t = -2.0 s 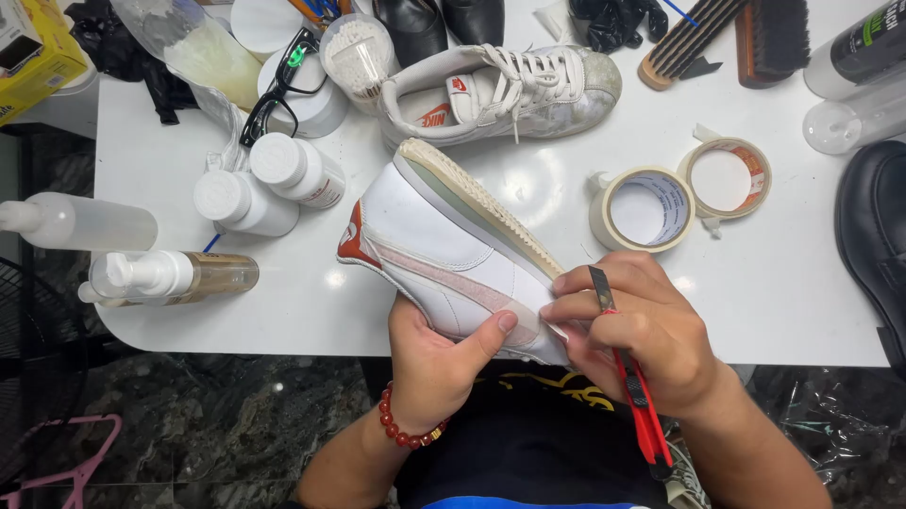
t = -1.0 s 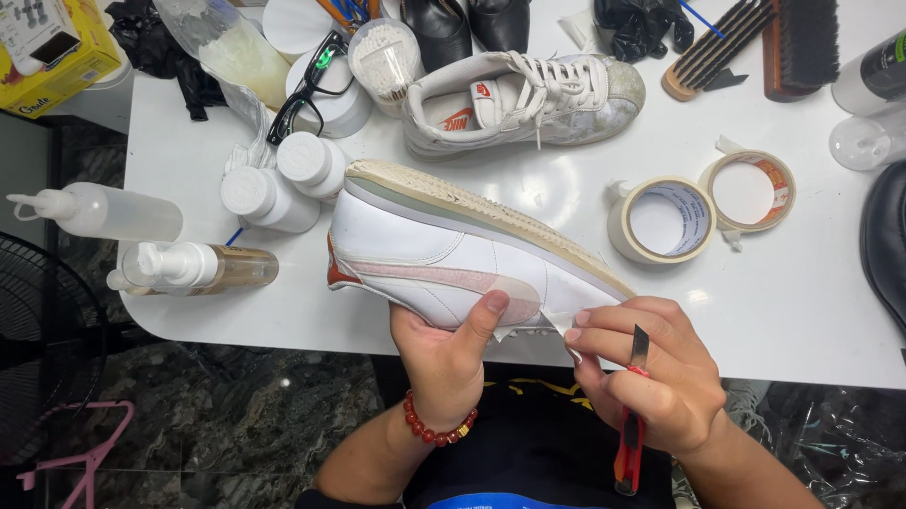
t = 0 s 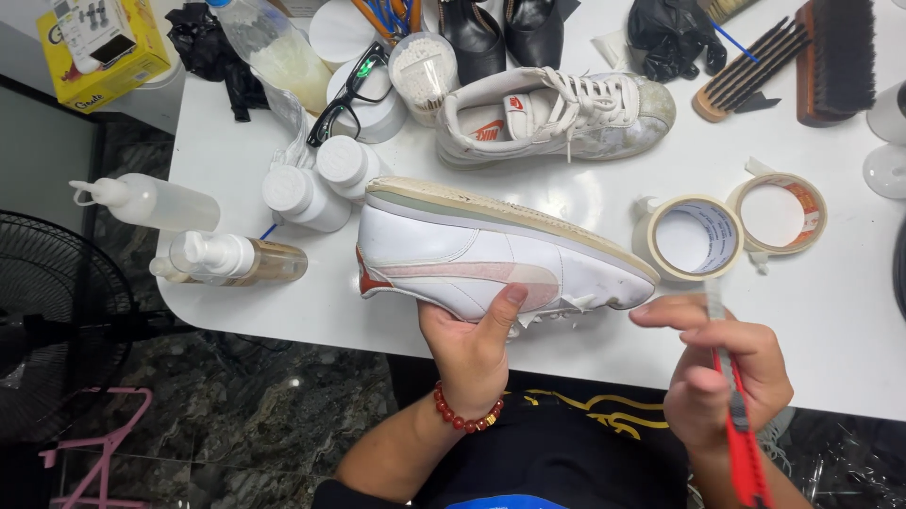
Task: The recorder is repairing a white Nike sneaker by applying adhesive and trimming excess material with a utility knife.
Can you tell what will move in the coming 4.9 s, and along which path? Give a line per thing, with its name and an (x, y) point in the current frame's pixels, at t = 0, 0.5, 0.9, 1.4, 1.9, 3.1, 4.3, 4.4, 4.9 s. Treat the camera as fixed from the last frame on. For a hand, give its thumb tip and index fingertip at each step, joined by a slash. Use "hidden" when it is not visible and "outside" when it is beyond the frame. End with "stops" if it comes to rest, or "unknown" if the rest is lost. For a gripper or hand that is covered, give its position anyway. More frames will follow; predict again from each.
white sneaker with pink swoosh: (495, 254) (501, 254) (569, 273) (636, 276) (539, 270) (539, 257) (529, 275) (524, 279) (514, 282)
red utility knife: (738, 417) (694, 397) (776, 381) (884, 342) (633, 222) (628, 210) (687, 190) (690, 192) (702, 181)
left hand: (518, 290)/(474, 244) (506, 302)/(468, 252) (506, 327)/(508, 269) (429, 366)/(413, 349) (553, 267)/(534, 149) (551, 249)/(553, 154) (545, 225)/(542, 160) (539, 223)/(540, 161) (524, 221)/(536, 170)
right hand: (702, 369)/(700, 330) (633, 341)/(649, 314) (679, 364)/(789, 298) (824, 298)/(870, 232) (588, 206)/(601, 151) (572, 210)/(590, 147) (655, 180)/(651, 184) (659, 187)/(655, 190) (674, 182)/(673, 182)

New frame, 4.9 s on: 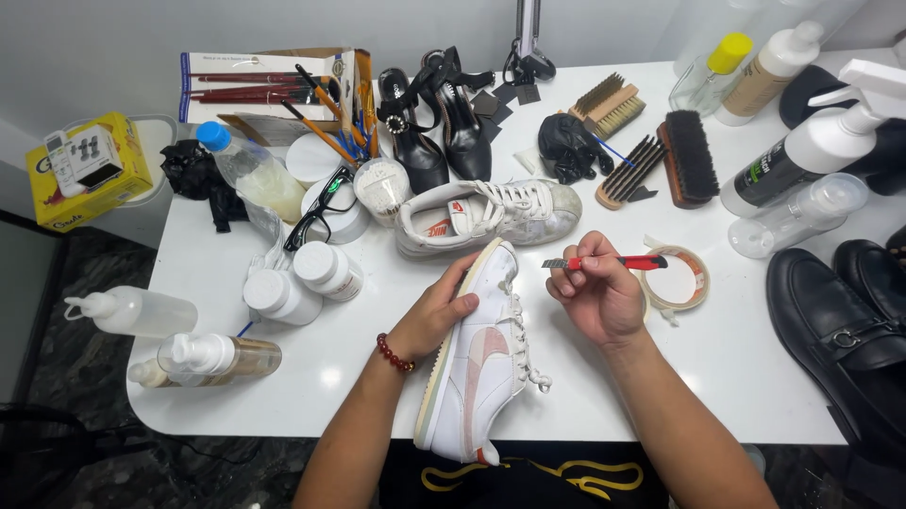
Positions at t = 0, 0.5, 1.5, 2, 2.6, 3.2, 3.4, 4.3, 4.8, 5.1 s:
white sneaker with pink swoosh: (474, 356) (480, 362) (467, 368) (475, 369) (477, 351) (471, 360) (474, 376) (479, 370) (486, 374) (489, 377)
red utility knife: (610, 263) (603, 269) (580, 380) (581, 390) (549, 408) (605, 391) (599, 363) (629, 359) (603, 428) (598, 427)
left hand: (478, 303)/(485, 258) (477, 305)/(483, 262) (490, 314)/(502, 280) (500, 334)/(505, 278) (505, 347)/(506, 281) (495, 330)/(491, 290) (494, 319)/(495, 304) (473, 399)/(504, 402) (495, 407)/(515, 410) (498, 412)/(524, 423)
right hand: (590, 265)/(590, 264) (578, 268)/(580, 267) (552, 370)/(556, 360) (566, 377)/(565, 348) (507, 382)/(520, 379) (589, 377)/(592, 361) (582, 351)/(583, 331) (629, 353)/(606, 302) (555, 392)/(567, 379) (552, 390)/(564, 381)

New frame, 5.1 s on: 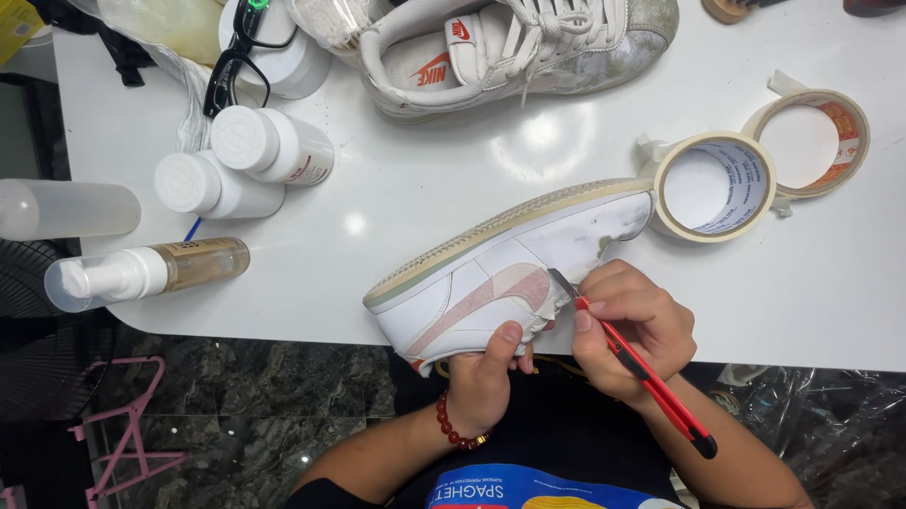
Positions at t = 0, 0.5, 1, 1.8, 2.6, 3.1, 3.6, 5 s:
red utility knife: (636, 366) (628, 367) (625, 364) (617, 366) (615, 366) (616, 365) (610, 373) (611, 355)

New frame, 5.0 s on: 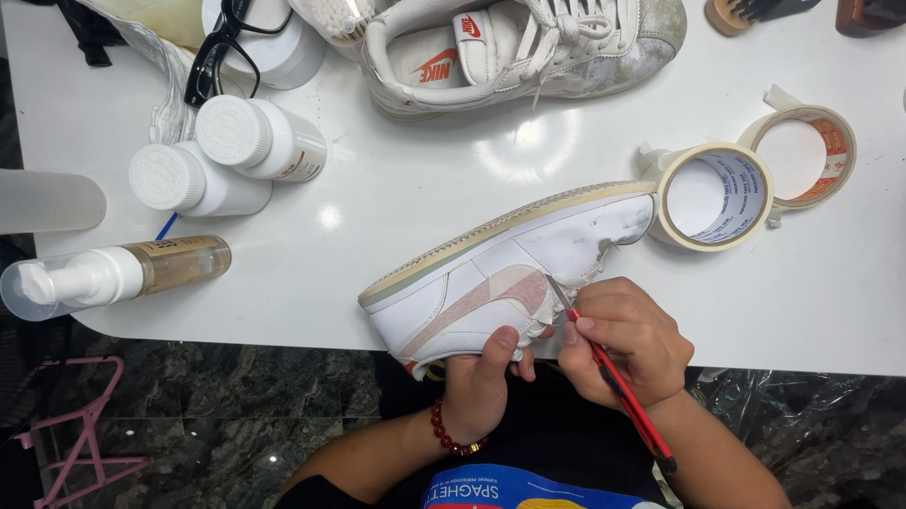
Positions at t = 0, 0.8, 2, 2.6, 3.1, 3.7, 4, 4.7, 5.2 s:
white sneaker with pink swoosh: (500, 279) (506, 271) (508, 272) (498, 278) (483, 273) (485, 261) (482, 262) (483, 264) (458, 280)
red utility knife: (614, 375) (601, 381) (598, 401) (619, 368) (665, 353) (855, 301) (835, 283) (889, 300) (668, 360)
scrap of masking tape: hidden hidden hidden (564, 303) (606, 280) (800, 228) (796, 233) (812, 237) (812, 237)
left hand: (505, 325)/(538, 327) (508, 322)/(543, 328) (508, 321)/(543, 333) (531, 342)/(545, 330) (515, 332)/(535, 321) (499, 309)/(529, 303) (490, 308)/(515, 296) (488, 312)/(522, 306) (453, 384)/(459, 369)
right hand: (568, 315)/(586, 319) (564, 319)/(582, 324) (564, 340)/(578, 342) (563, 299)/(590, 297) (608, 287)/(626, 273) (836, 250)/(830, 229) (787, 238)/(815, 241) (836, 270)/(869, 263) (622, 302)/(638, 291)

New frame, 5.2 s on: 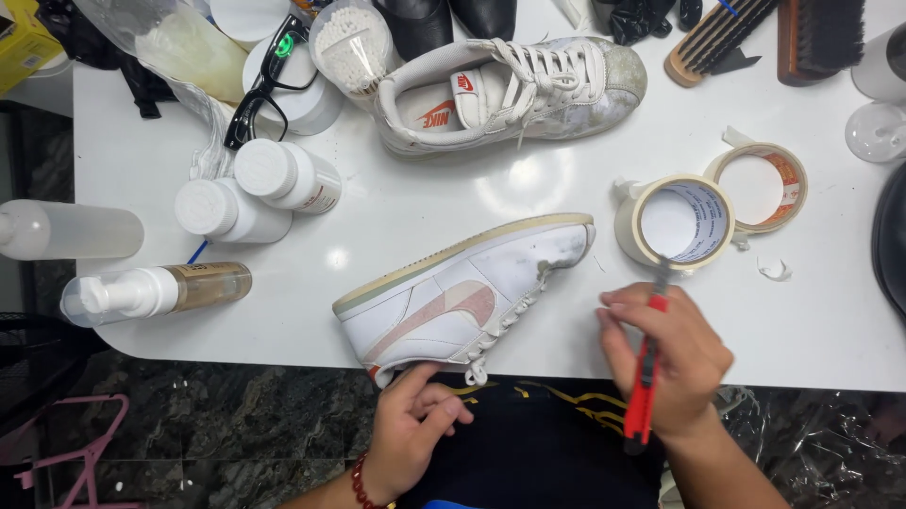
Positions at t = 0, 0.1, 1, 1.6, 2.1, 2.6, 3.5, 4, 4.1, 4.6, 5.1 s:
white sneaker with pink swoosh: (456, 297) (456, 297) (487, 285) (518, 298) (507, 315) (504, 323) (510, 346) stops
red utility knife: (647, 362) (598, 344) (579, 352) (610, 402) (625, 400) (638, 395) (637, 397) (619, 402) (619, 397) (609, 397) (619, 399)
left hand: (453, 397)/(459, 384) (431, 416)/(432, 376) (493, 318)/(453, 201) (501, 358)/(459, 219) (497, 365)/(445, 241) (493, 364)/(447, 252) (493, 372)/(469, 272) (495, 370)/(449, 273) (498, 368)/(452, 273) (509, 369)/(455, 271) (505, 371)/(456, 270)
right hand: (605, 312)/(617, 299) (553, 299)/(567, 290) (533, 303)/(551, 299) (551, 353)/(579, 357) (552, 371)/(595, 355) (565, 362)/(595, 347) (564, 377)/(604, 363) (558, 362)/(590, 364) (555, 361)/(586, 357) (558, 359)/(591, 364) (558, 358)/(604, 368)

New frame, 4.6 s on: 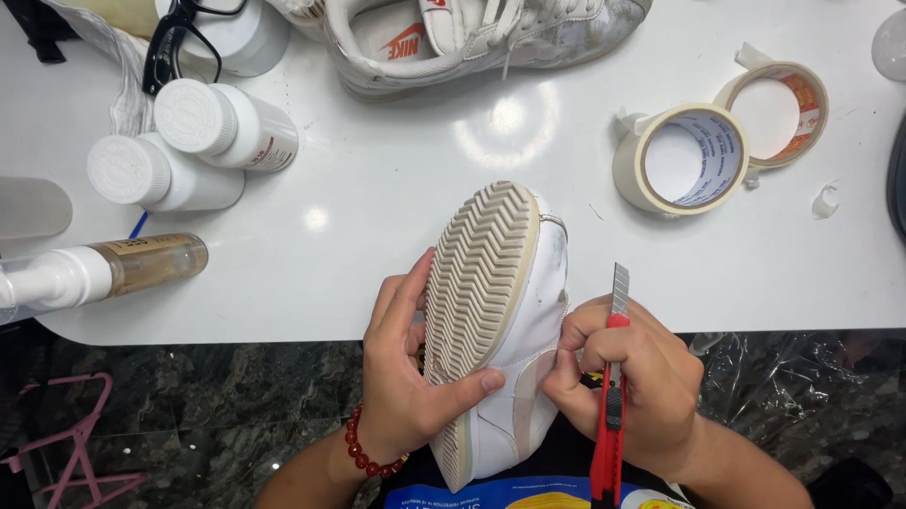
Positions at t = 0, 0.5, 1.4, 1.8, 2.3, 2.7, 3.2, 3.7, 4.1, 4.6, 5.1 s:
white sneaker with pink swoosh: (495, 334) (494, 334) (504, 323) (510, 329) (513, 330) (520, 334) (505, 332) (508, 321) (512, 320) (514, 313) (508, 313)
red utility knife: (613, 393) (625, 399) (610, 387) (627, 386) (618, 404) (617, 408) (668, 384) (683, 436) (679, 435) (665, 398) (643, 442)
left hand: (499, 368)/(433, 253) (495, 372)/(433, 252) (510, 358)/(441, 245) (511, 363)/(456, 247) (514, 366)/(455, 247) (517, 374)/(466, 253) (496, 358)/(458, 250) (476, 405)/(431, 255) (468, 407)/(417, 270) (497, 392)/(437, 251) (497, 394)/(419, 257)
right hand: (554, 349)/(593, 359) (554, 350)/(608, 365) (548, 341)/(594, 352) (572, 339)/(612, 354) (555, 353)/(597, 370) (555, 358)/(596, 374) (586, 348)/(633, 353) (604, 402)/(658, 411) (570, 392)/(662, 382) (586, 366)/(634, 330) (557, 381)/(615, 413)

